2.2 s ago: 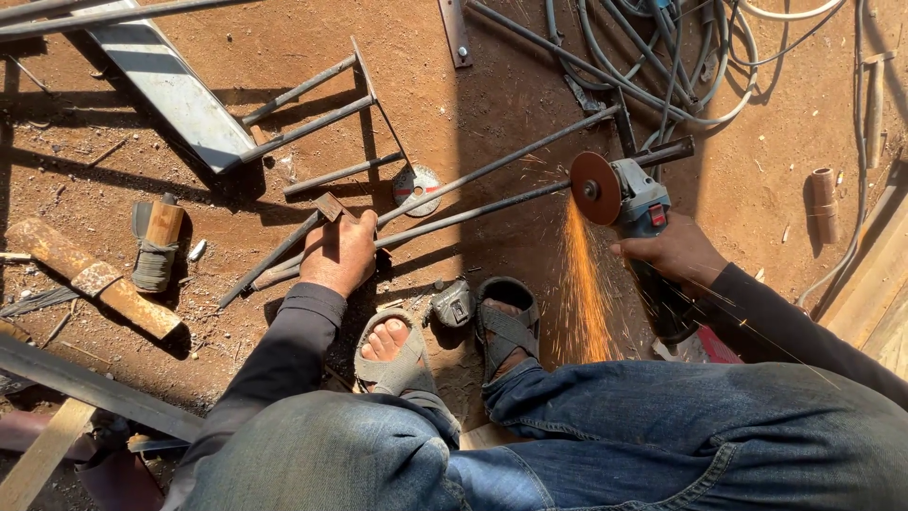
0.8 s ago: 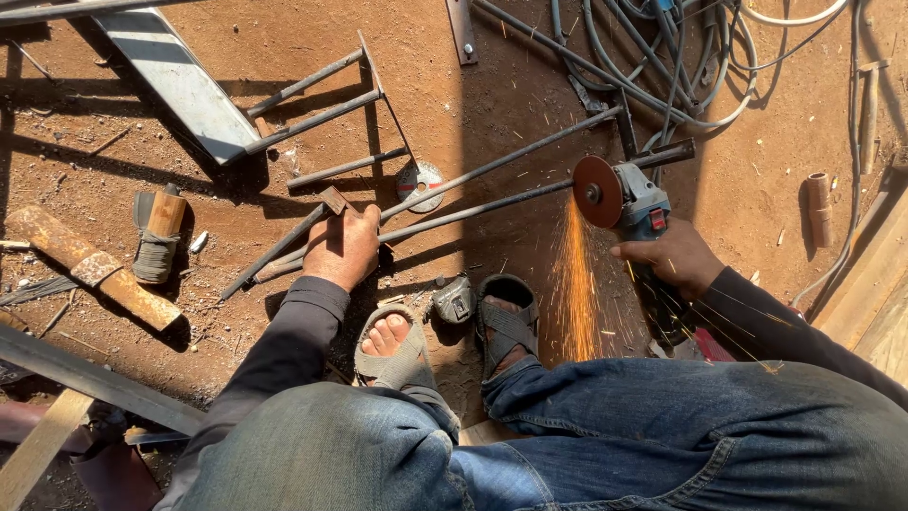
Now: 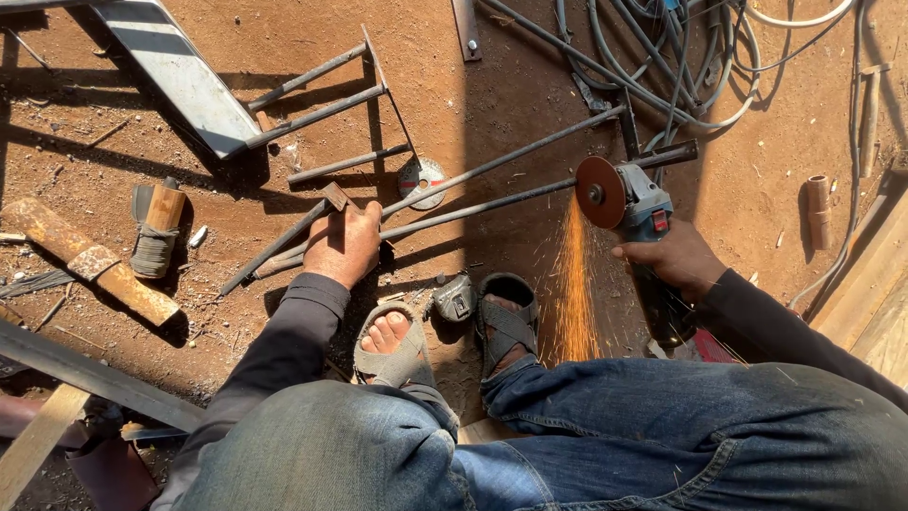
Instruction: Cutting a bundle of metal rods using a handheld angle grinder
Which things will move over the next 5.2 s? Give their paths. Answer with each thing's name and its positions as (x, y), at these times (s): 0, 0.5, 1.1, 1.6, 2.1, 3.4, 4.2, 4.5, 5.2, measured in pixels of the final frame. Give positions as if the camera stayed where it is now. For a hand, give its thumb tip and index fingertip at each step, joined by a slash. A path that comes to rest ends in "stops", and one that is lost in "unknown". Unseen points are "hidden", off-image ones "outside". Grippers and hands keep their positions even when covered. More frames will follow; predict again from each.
left hand: (366, 224)/(368, 221) (365, 225)/(367, 221) (364, 225)/(368, 221) (364, 224)/(367, 221) (365, 224)/(367, 220) (368, 226)/(368, 220) (369, 225)/(369, 220) (366, 226)/(368, 221) (374, 268)/(369, 230)
right hand: (607, 255)/(629, 249) (612, 255)/(635, 248) (606, 255)/(628, 249) (612, 259)/(631, 253) (611, 256)/(633, 251) (612, 259)/(631, 252) (614, 259)/(635, 250) (610, 265)/(630, 259) (630, 261)/(644, 253)

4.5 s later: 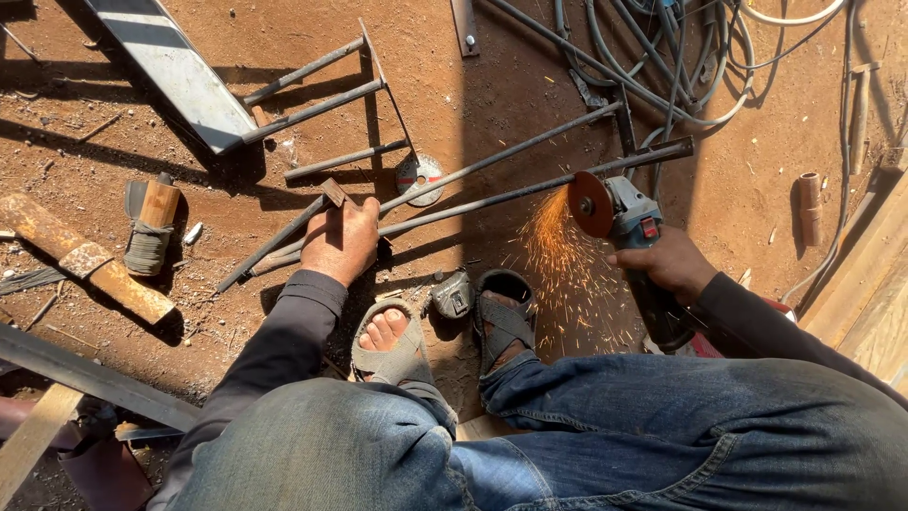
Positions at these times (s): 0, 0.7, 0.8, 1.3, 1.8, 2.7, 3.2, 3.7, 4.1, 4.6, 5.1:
angle grinder with red-brown disc: (637, 237) (653, 237) (653, 238) (645, 244) (641, 247) (638, 248) (668, 240) (715, 230) (748, 223) (688, 230) (656, 220)
bundle of long metal rods with end plate: (477, 187) (479, 199) (481, 199) (480, 213) (480, 211) (479, 208) (483, 210) (491, 251) (444, 206) (470, 187) (463, 162)
left hand: (362, 224)/(364, 218) (371, 266)/(365, 228) (377, 263)/(364, 230) (370, 243)/(360, 226) (373, 243)/(360, 227) (372, 243)/(361, 224) (390, 262)/(362, 237) (391, 312)/(371, 297) (334, 293)/(309, 285) (347, 267)/(335, 246) (366, 258)/(338, 237)
right hand: (607, 264)/(626, 257) (627, 259)/(641, 251) (624, 260)/(639, 251) (618, 269)/(634, 260) (615, 271)/(630, 263) (613, 275)/(630, 269) (642, 265)/(655, 256) (693, 253)/(695, 227) (721, 250)/(731, 226) (653, 251)/(669, 231) (621, 244)/(639, 227)

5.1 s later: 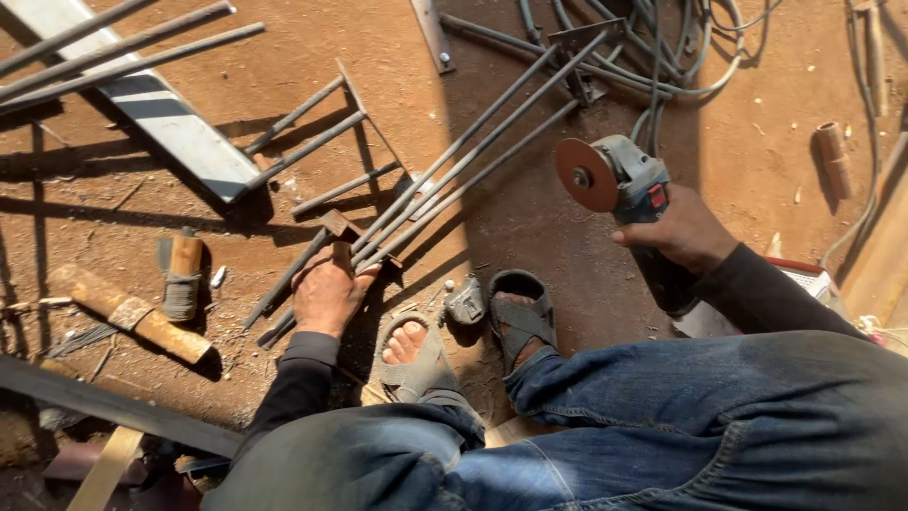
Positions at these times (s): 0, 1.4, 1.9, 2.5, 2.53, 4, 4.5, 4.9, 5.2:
angle grinder with red-brown disc: (640, 210) (628, 192) (629, 189) (631, 186) (630, 185) (632, 181) stops
bundle of long metal rods with end plate: (451, 177) (473, 175) stops
left hand: (372, 282)/(344, 266) (369, 264)/(346, 248) (359, 260)/(348, 256) (375, 258)/(349, 249) (375, 257)/(349, 249) (378, 252)/(353, 243) (374, 253)/(354, 244) (372, 255)/(355, 242) (366, 252)/(354, 240)
right hand: (609, 238)/(625, 219) (597, 220)/(615, 202) (593, 217)/(612, 201) (598, 217)/(614, 201) stops

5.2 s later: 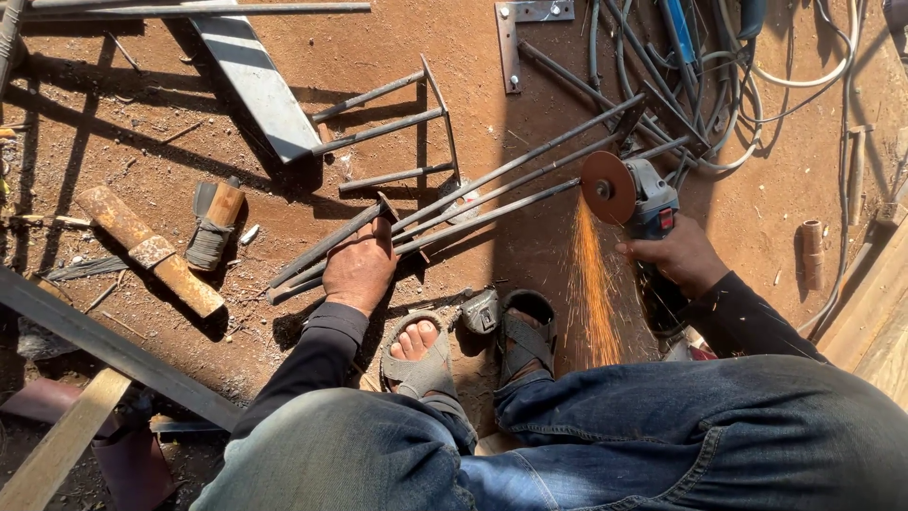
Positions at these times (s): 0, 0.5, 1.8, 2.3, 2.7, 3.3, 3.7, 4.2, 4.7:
angle grinder with red-brown disc: (651, 226) (648, 225) (646, 223) (644, 226) (653, 220) (654, 231) (638, 250) stops
bundle of long metal rods with end plate: (499, 192) (497, 192) (495, 191) (492, 184) (492, 177) (493, 205) (494, 203) (489, 207) (487, 206)
left hand: (386, 249)/(377, 234) (389, 247)/(378, 229) (385, 242)/(377, 228) (393, 250)/(376, 232) (392, 249)/(374, 230) (396, 263)/(373, 242) (401, 263)/(370, 250) (390, 261)/(371, 249) (393, 263)/(371, 249)
right hand: (615, 253)/(636, 244) (616, 250)/(634, 236) (612, 250)/(630, 236) (616, 253)/(637, 241) (618, 244)/(640, 230) (623, 255)/(643, 243) (611, 270)/(630, 258) (609, 273)/(629, 262) (614, 266)/(632, 257)

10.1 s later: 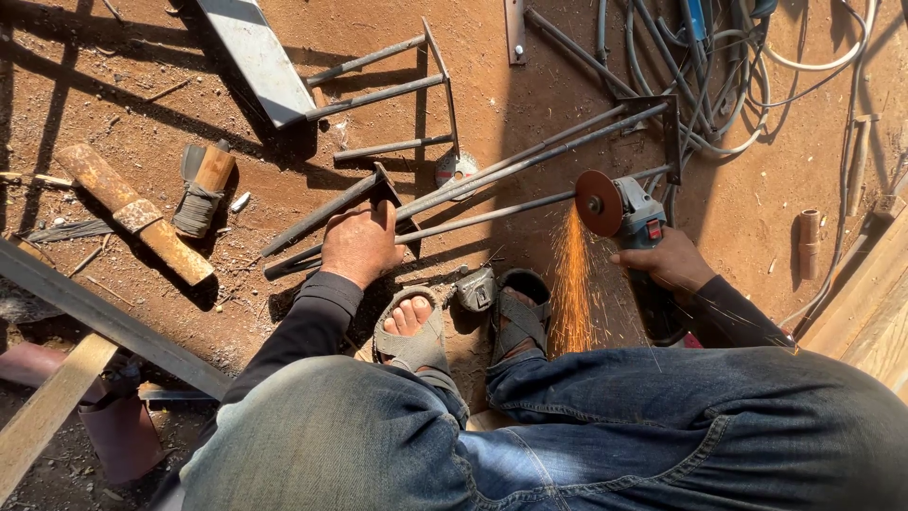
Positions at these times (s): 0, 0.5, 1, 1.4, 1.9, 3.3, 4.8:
angle grinder with red-brown disc: (640, 237) (640, 237) (641, 239) (654, 245) (699, 209) (619, 176) (619, 164)
bundle of long metal rods with end plate: (492, 189) (492, 189) (493, 187) (503, 177) (483, 167) (462, 181) (464, 176)
left hand: (399, 244)/(378, 223) (401, 243)/(379, 223) (402, 243)/(379, 221) (390, 246)/(373, 234) (378, 251)/(365, 257) (384, 218)/(353, 244) (386, 219)/(356, 241)
right hand: (610, 263)/(630, 254) (608, 263)/(629, 257) (606, 265)/(625, 254) (621, 266)/(639, 258) (677, 240)/(674, 206) (592, 201)/(611, 191) (591, 192)/(613, 181)

